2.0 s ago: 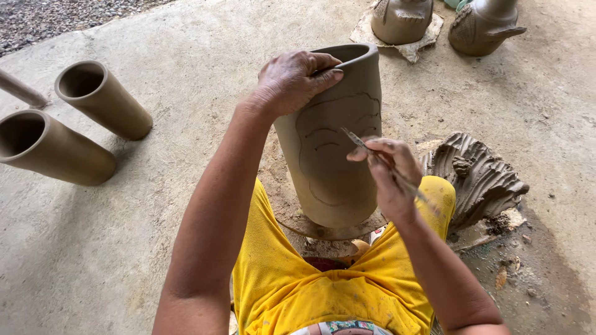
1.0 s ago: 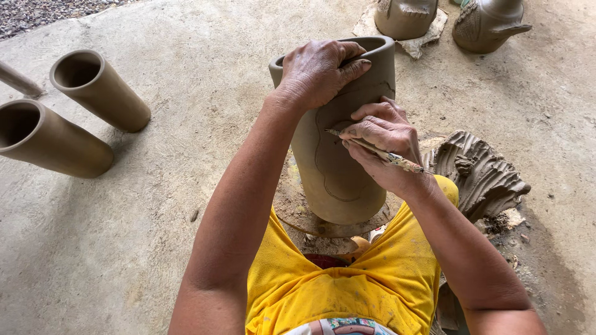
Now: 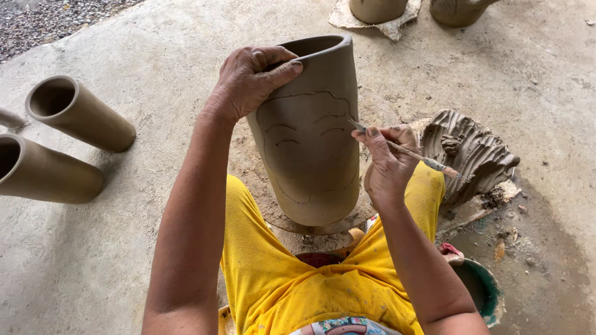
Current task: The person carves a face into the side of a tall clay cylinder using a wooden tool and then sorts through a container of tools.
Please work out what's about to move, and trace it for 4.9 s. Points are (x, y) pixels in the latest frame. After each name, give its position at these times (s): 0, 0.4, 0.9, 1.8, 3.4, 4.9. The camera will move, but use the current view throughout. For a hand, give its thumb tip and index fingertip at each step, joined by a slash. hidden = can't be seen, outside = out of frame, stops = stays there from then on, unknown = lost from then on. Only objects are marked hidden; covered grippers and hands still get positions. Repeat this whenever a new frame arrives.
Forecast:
tall clay cylinder with carved face: (307, 135) (307, 134) (303, 137) (292, 133) (300, 122) (305, 133)
thin wooden carving tool: (408, 152) (404, 152) (405, 166) (359, 189) (360, 184) (378, 208)
left hand: (299, 67)/(296, 63) (302, 68)/(299, 62) (287, 58)/(282, 76) (271, 64)/(267, 58) (308, 67)/(288, 44) (303, 54)/(296, 58)
right hand: (375, 132)/(381, 136) (368, 129)/(375, 132) (382, 140)/(375, 139) (346, 174)/(348, 158) (341, 164)/(354, 150) (363, 190)/(367, 177)

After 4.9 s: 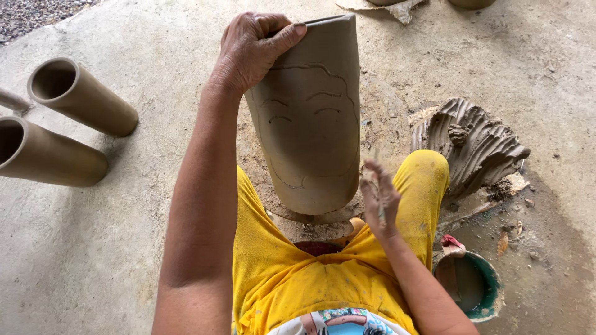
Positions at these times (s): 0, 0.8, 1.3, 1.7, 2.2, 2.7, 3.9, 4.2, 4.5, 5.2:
tall clay cylinder with carved face: (307, 116) (303, 123) (305, 120) (307, 118) (309, 98) (301, 82) (325, 139) stops
thin wooden carving tool: (379, 195) (384, 196) (379, 193) (380, 193) hidden hidden (403, 175) (398, 181) (413, 213) (403, 245)
orange plastic tool container: hidden hidden hidden hidden hidden hidden (210, 308) (217, 306) (200, 314) (292, 241)
round yellow sponge: hidden hidden hidden hidden hidden hidden (201, 324) (209, 323) (189, 330) (265, 225)
white plastic scraper: hidden hidden hidden hidden hidden hidden (216, 312) (224, 310) (209, 318) (283, 263)
rounded tan scraper: hidden hidden hidden hidden hidden hidden (196, 300) (203, 298) (190, 300) (305, 215)
left hand: (305, 30)/(297, 35) (269, 7)/(289, 33) (292, 40)/(293, 24) (302, 46)/(293, 30) (334, 71)/(296, 84) (317, 68)/(279, 80) (218, 312)/(223, 321) (221, 330)/outside outside (232, 255)/(233, 260)
right hand: (364, 176)/(369, 163) (378, 176)/(372, 168) (374, 175)/(369, 165) (370, 172)/(362, 167) (366, 153)/(358, 156) (368, 143)/(365, 138) (395, 183)/(392, 176) (390, 182)/(386, 180) (385, 198)/(381, 192) (385, 232)/(369, 212)

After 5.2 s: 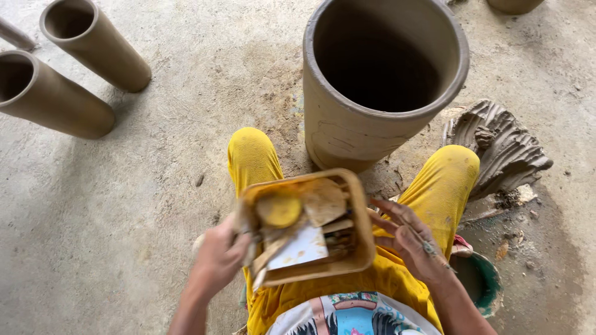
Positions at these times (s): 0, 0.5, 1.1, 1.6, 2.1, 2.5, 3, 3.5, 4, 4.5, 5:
thin wooden carving tool: (421, 242) (411, 241) (471, 248) (444, 223) (421, 202) (405, 188) (466, 193) (507, 197) (499, 188) (485, 188) (435, 203)
orange plastic tool container: (305, 226) (340, 215) stops
round yellow sponge: (278, 207) (322, 195) (323, 195) (314, 192) (277, 187) (329, 234) (343, 249) stops
white plastic scraper: (300, 248) (333, 226) (333, 226) (323, 220) (329, 198) (375, 193) (402, 208) (445, 213) (434, 211) (431, 212) (372, 270)
rounded tan scraper: (324, 202) (357, 200) (357, 200) hidden hidden hidden (384, 200) (404, 208) (399, 213) (393, 219) (356, 215)
white-handled craft knife: hidden hidden hidden hidden hidden hidden hidden hidden (319, 204) (308, 205) (361, 228)
left hand: (243, 234)/(242, 239) (293, 211)/(291, 205) (318, 208)/(332, 195) (299, 204)/(299, 185) (264, 198)/(260, 182) (312, 238)/(317, 223) (319, 229)/(326, 218) (335, 205)/(335, 211) (323, 211)/(329, 204) (309, 210)/(315, 204) (359, 276)/(346, 216)
right hand: (405, 228)/(388, 206) (388, 230)/(388, 210) (453, 226)/(434, 227) (332, 244)/(322, 219) (350, 213)/(345, 213) (402, 197)/(401, 190) (440, 212)/(442, 205) (469, 218)/(470, 206) (466, 214)/(469, 203) (457, 213)/(462, 203) (383, 243)/(377, 231)

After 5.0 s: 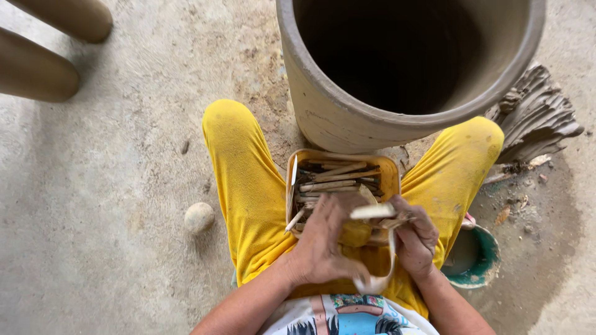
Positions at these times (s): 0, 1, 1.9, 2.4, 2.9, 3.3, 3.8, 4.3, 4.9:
thin wooden carving tool: (468, 182) (353, 210) (353, 221) (352, 221) (353, 222) (331, 207) (333, 196) (334, 183) (326, 177)
white plastic scraper: (384, 265) (393, 280) (415, 283) (413, 283) (414, 286) (391, 223) (371, 195) (368, 171) (368, 171)
rounded tan scraper: (367, 195) (361, 193) hidden hidden hidden (372, 184) (372, 192) (380, 195) (380, 195)
white-handled craft knife: (372, 212) (362, 258) (372, 270) (372, 270) (372, 272) (331, 226) (327, 205) (383, 241) (366, 201)
wooden-handled wire loop tool: hidden hidden (339, 198) (341, 199) (347, 197) (425, 186) (409, 228) (423, 228) (415, 252)
left hand: (367, 268)/(356, 197) (365, 277)/(369, 248) (363, 277)/(364, 255) (364, 277)/(364, 254) (362, 276)/(364, 255) (344, 238)/(341, 229) (339, 230)/(322, 200) (356, 253)/(364, 231) (344, 220)/(350, 196)
right hand: (396, 224)/(391, 213) (378, 230)/(369, 223) (351, 197)/(347, 185) (350, 197)/(347, 187) (355, 197)/(354, 185) (426, 192)/(432, 184) (386, 228)/(390, 202) (440, 217)/(401, 218) (415, 256)/(398, 244)

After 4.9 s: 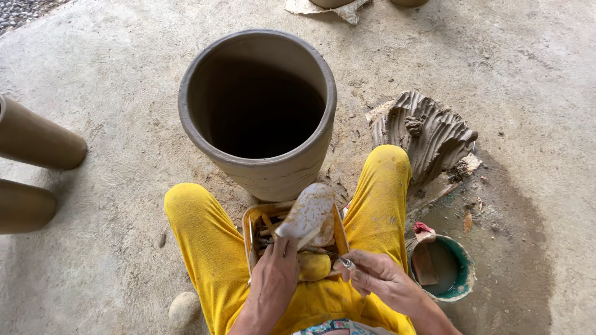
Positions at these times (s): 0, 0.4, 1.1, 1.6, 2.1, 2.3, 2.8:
white plastic scraper: (306, 213) (306, 213) (306, 213) (312, 215) (322, 218) (324, 221) (329, 232)
wooden-handled wire loop tool: (352, 270) (358, 278) (354, 276) (317, 240) (308, 239) (314, 245) (318, 279)
left hand: (294, 262)/(292, 239) (294, 264)/(294, 241) (289, 262)/(292, 242) (297, 255)/(283, 223) (288, 272)/(291, 244) (287, 277)/(290, 250) (260, 242)/(270, 231)
right hand: (352, 273)/(339, 268) (360, 266)/(336, 276) (359, 267)/(334, 269) (310, 254)/(299, 225) (313, 254)/(298, 216) (318, 258)/(305, 224) (328, 272)/(306, 260)

